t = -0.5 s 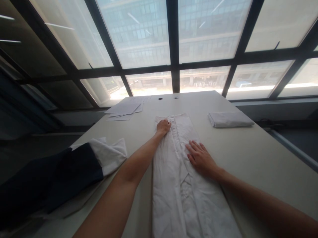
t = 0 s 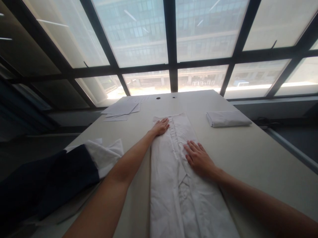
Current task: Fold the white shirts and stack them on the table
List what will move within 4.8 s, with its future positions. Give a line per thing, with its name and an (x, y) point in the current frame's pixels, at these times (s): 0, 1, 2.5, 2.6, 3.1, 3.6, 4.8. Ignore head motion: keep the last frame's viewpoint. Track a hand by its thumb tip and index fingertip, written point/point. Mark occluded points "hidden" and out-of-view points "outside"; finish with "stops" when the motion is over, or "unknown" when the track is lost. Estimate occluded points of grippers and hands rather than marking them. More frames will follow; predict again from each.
white shirt: (180, 168) (183, 176) (183, 182) (182, 182) (181, 181) (179, 170) (182, 173)
left hand: (168, 125)/(169, 120) (191, 199)/(191, 171) outside/(193, 235) outside (164, 133)/(166, 130) (167, 119)/(167, 119) (175, 126)/(177, 123)
right hand: (187, 155)/(184, 146) (187, 158)/(184, 146) (204, 231)/(190, 203) (203, 230)/(191, 203) (204, 230)/(189, 206) (203, 230)/(188, 207) (205, 231)/(187, 208)

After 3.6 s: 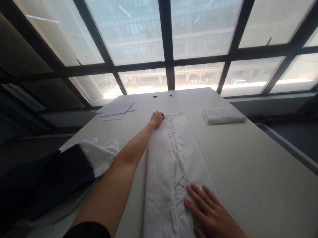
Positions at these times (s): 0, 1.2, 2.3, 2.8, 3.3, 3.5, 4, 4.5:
white shirt: (175, 167) (178, 169) (179, 173) (179, 174) (178, 177) stops
left hand: (163, 117)/(163, 117) (171, 124)/(173, 121) (179, 150)/(180, 149) outside/(190, 229) outside outside outside outside
right hand: (197, 223)/(183, 202) (199, 224)/(182, 203) outside (200, 215)/(186, 201) outside outside outside outside

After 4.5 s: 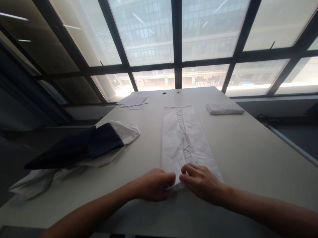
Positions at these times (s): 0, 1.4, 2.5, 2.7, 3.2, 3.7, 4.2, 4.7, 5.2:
white shirt: (185, 142) (185, 149) (186, 147) (186, 147) (186, 147) (185, 134) (183, 131) stops
left hand: (164, 195)/(167, 189) (185, 151)/(186, 137) (159, 212)/(177, 183) (161, 195)/(176, 184) (171, 189)/(182, 176) (170, 147)/(174, 150) (170, 126)/(171, 132) (171, 130)/(170, 131) (169, 131)/(169, 124)
right hand: (185, 180)/(185, 183) (186, 145)/(183, 135) (227, 178)/(213, 176) (226, 178)/(211, 176) (222, 180)/(208, 173) (213, 158)/(206, 155) (195, 127)/(196, 130) (199, 134)/(202, 126) (200, 136)/(198, 126)

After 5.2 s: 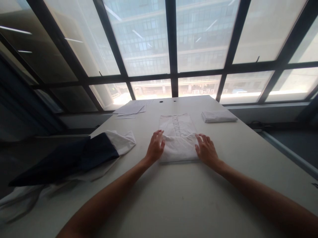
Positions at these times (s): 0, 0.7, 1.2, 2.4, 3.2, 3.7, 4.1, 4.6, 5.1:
white shirt: (179, 140) (179, 140) (179, 144) (181, 161) (180, 158) (182, 162) (182, 164) stops
left hand: (165, 140)/(166, 133) (167, 144)/(164, 136) (172, 156)/(172, 144) (165, 132)/(161, 127) (160, 119)/(158, 120) (156, 141)/(158, 140) (157, 150)/(160, 149) (155, 152)/(159, 153) (180, 142)/(182, 135)
right hand: (196, 145)/(194, 135) (194, 142)/(194, 135) (192, 152)/(190, 142) (189, 132)/(190, 128) (187, 119)/(189, 119) (197, 135)/(194, 135) (202, 144)/(195, 142) (206, 146)/(195, 147) (180, 139)/(178, 132)

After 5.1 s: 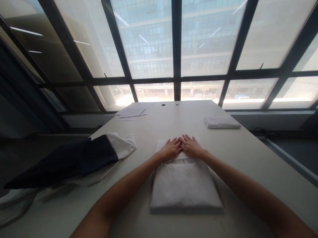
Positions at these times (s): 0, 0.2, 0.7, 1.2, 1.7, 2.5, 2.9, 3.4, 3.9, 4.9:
white shirt: (183, 173) (184, 174) (184, 174) (183, 174) (182, 176) (182, 177) (182, 178) (182, 177) (183, 177) (182, 151)
left hand: (182, 148)/(184, 139) (182, 151)/(184, 143) (181, 151)/(181, 142) (184, 162)/(184, 156) (179, 159)/(178, 161) (184, 165)/(193, 160) (185, 166)/(191, 162) (173, 148)/(175, 141) (171, 155)/(176, 149) (165, 158)/(162, 155)
right hand: (182, 145)/(180, 137) (182, 147)/(184, 139) (196, 141)/(197, 137) (199, 143)/(198, 138) (199, 148)/(199, 140) (200, 150)/(201, 142) (182, 147)/(182, 141) (193, 145)/(194, 138) (198, 143)/(194, 138) (201, 151)/(201, 149)

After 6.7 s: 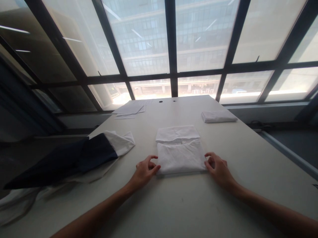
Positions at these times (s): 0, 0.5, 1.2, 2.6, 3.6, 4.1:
left hand: (161, 165)/(158, 160) (160, 166)/(159, 152) (177, 157)/(174, 144) (158, 179)/(169, 163) (159, 164)/(167, 162) (160, 167)/(169, 154)
right hand: (206, 162)/(205, 158) (205, 160)/(203, 153) (188, 151)/(190, 140) (210, 167)/(199, 157) (205, 165)/(192, 157) (205, 162)/(198, 159)

